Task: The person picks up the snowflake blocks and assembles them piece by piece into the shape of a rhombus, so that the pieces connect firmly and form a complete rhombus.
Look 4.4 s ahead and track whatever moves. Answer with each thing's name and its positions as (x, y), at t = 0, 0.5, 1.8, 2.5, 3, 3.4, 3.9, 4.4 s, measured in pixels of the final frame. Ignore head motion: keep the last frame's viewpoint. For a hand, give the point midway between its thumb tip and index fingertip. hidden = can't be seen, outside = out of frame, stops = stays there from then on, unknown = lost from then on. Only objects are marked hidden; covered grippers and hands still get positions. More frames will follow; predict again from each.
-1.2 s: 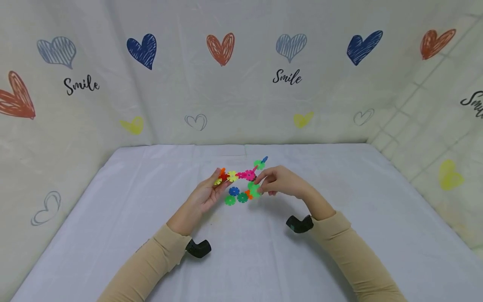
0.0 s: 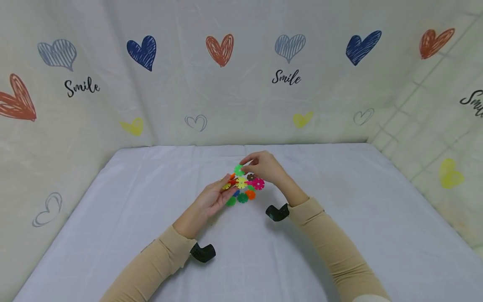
multicolored snowflake block assembly: (244, 182) (245, 183) (245, 184) (240, 186) (233, 178) (223, 173) stops
light green snowflake block: (239, 170) (239, 171) (238, 174) (233, 175) (222, 172) (211, 168) stops
left hand: (237, 176) (239, 177) (240, 178) (237, 177) (225, 174) (212, 170) stops
right hand: (247, 168) (246, 169) (246, 171) (242, 170) (254, 159) (266, 158) (260, 176) (260, 178)

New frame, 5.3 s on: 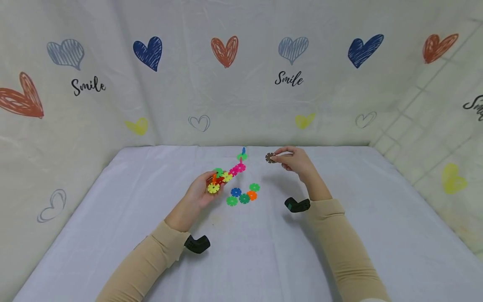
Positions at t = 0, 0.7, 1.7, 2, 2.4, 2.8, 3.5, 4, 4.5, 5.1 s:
multicolored snowflake block assembly: (229, 175) (239, 184) (242, 190) (243, 190) (242, 191) (241, 193) (244, 195) (238, 186) (230, 182) (229, 181)
light green snowflake block: (219, 173) (229, 178) (235, 180) (235, 181) (236, 182) (236, 184) (237, 185) (227, 182) (219, 179) (217, 178)
brown snowflake block: (270, 158) (254, 159) (241, 174) (242, 174) (242, 177) (241, 178) (240, 179) (228, 174) (220, 170) (219, 169)
left hand: (222, 170) (235, 176) (238, 179) (239, 179) (240, 181) (239, 181) (243, 183) (233, 177) (224, 171) (224, 168)
right hand: (280, 157) (263, 158) (252, 173) (253, 174) (252, 177) (250, 179) (249, 176) (262, 164) (265, 178) (260, 187)

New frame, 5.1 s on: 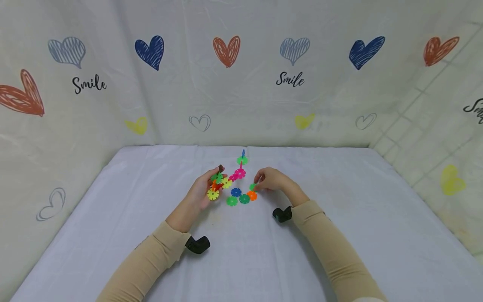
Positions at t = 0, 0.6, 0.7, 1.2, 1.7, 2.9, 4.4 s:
multicolored snowflake block assembly: (229, 181) (231, 181) (231, 181) (231, 182) (236, 184) (241, 188) (242, 192)
light green snowflake block: (218, 178) (219, 179) (219, 179) (220, 178) (226, 180) (233, 184) (236, 189)
brown snowflake block: (220, 169) (222, 170) (222, 169) (221, 169) (228, 171) (237, 175) (242, 181)
light green snowflake block: (254, 187) (257, 186) (258, 185) (267, 171) (258, 160) (243, 168) (243, 172)
left hand: (225, 168) (227, 168) (227, 168) (228, 169) (235, 171) (243, 174) (247, 179)
right hand: (261, 187) (263, 185) (264, 184) (274, 169) (266, 158) (250, 163) (247, 169)

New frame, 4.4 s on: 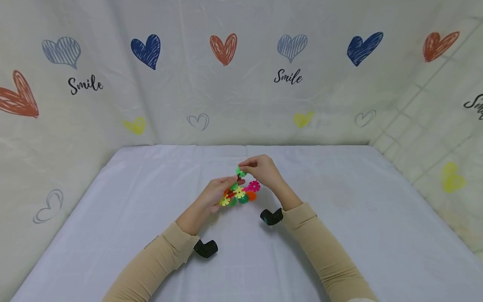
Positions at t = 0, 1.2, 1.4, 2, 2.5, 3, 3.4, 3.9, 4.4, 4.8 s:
multicolored snowflake block assembly: (241, 191) (234, 182) (234, 182) (234, 184) (234, 184) (235, 185) (238, 188) (239, 191) stops
light green snowflake block: (235, 188) (224, 179) (223, 180) (223, 181) (222, 181) (224, 183) (227, 185) (229, 187) stops
brown snowflake block: (240, 180) (225, 171) (224, 171) (224, 173) (223, 174) (225, 174) (229, 176) (232, 179) stops
light green snowflake block: (241, 171) (225, 163) (224, 164) (224, 166) (224, 166) (227, 167) (230, 169) (235, 171) stops
orange snowflake block: (251, 195) (251, 195) (251, 195) (250, 195) (256, 192) (262, 167) (251, 165) (245, 168) stops
left hand: (245, 178) (230, 169) (229, 169) (231, 169) (230, 170) (230, 169) (233, 172) (240, 174) stops
right hand: (246, 168) (264, 178) (262, 190) (259, 195) (265, 189) (272, 167) (261, 166) (255, 168) stops

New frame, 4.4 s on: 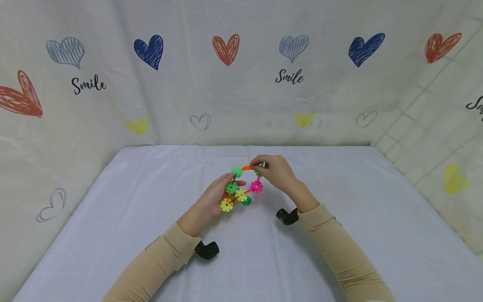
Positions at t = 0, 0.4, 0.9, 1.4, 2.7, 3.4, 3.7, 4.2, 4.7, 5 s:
multicolored snowflake block assembly: (241, 191) (243, 192) (242, 194) (242, 196) (231, 180) (223, 176) (225, 175) (227, 179) (233, 180) (237, 184)
light green snowflake block: (232, 187) (233, 188) (232, 190) (232, 193) (220, 182) (213, 178) (214, 179) (216, 180) (221, 182) (226, 185)
brown snowflake block: (234, 179) (235, 180) (234, 182) (235, 184) (221, 174) (213, 170) (214, 170) (216, 173) (222, 173) (227, 176)
light green snowflake block: (237, 171) (238, 172) (237, 174) (238, 177) (222, 166) (213, 162) (214, 163) (217, 165) (224, 166) (229, 169)
orange snowflake block: (248, 168) (247, 168) (246, 170) (246, 174) (226, 160) (218, 156) (220, 157) (222, 159) (230, 161) (235, 163)
dark green snowflake block: (246, 200) (246, 200) (246, 200) (246, 200) (246, 200) (245, 200) (246, 201) (250, 198) (259, 177) (260, 160)
left hand: (243, 173) (244, 174) (246, 177) (247, 179) (228, 166) (219, 163) (220, 163) (223, 165) (231, 167) (236, 170)
right hand: (257, 168) (257, 169) (255, 173) (255, 175) (256, 187) (252, 202) (252, 202) (258, 197) (267, 176) (269, 160)

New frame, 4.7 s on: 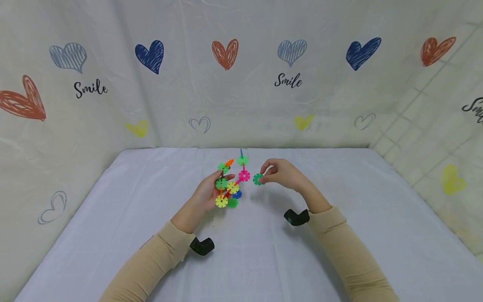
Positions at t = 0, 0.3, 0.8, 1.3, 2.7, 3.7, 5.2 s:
multicolored snowflake block assembly: (232, 182) (237, 186) (241, 189) (243, 191) (242, 198) (239, 194) (222, 183)
light green snowflake block: (221, 184) (225, 187) (230, 190) (233, 192) (231, 199) (229, 195) (213, 189)
brown snowflake block: (222, 175) (226, 178) (231, 182) (234, 183) hidden hidden (211, 181)
light green snowflake block: (223, 169) (228, 171) (233, 174) (236, 176) (234, 181) (231, 176) (210, 174)
orange snowflake block: (229, 163) (234, 166) (240, 169) (243, 171) (242, 177) (238, 172) (213, 165)
dark green snowflake block: (258, 179) (259, 162) (253, 163) (251, 165) (248, 171) (244, 167) (217, 158)
left hand: (230, 170) (236, 173) (242, 175) (244, 177) (251, 178) (247, 172) (220, 162)
right hand: (266, 178) (268, 162) (262, 161) (259, 164) (255, 168) (253, 163) (243, 193)

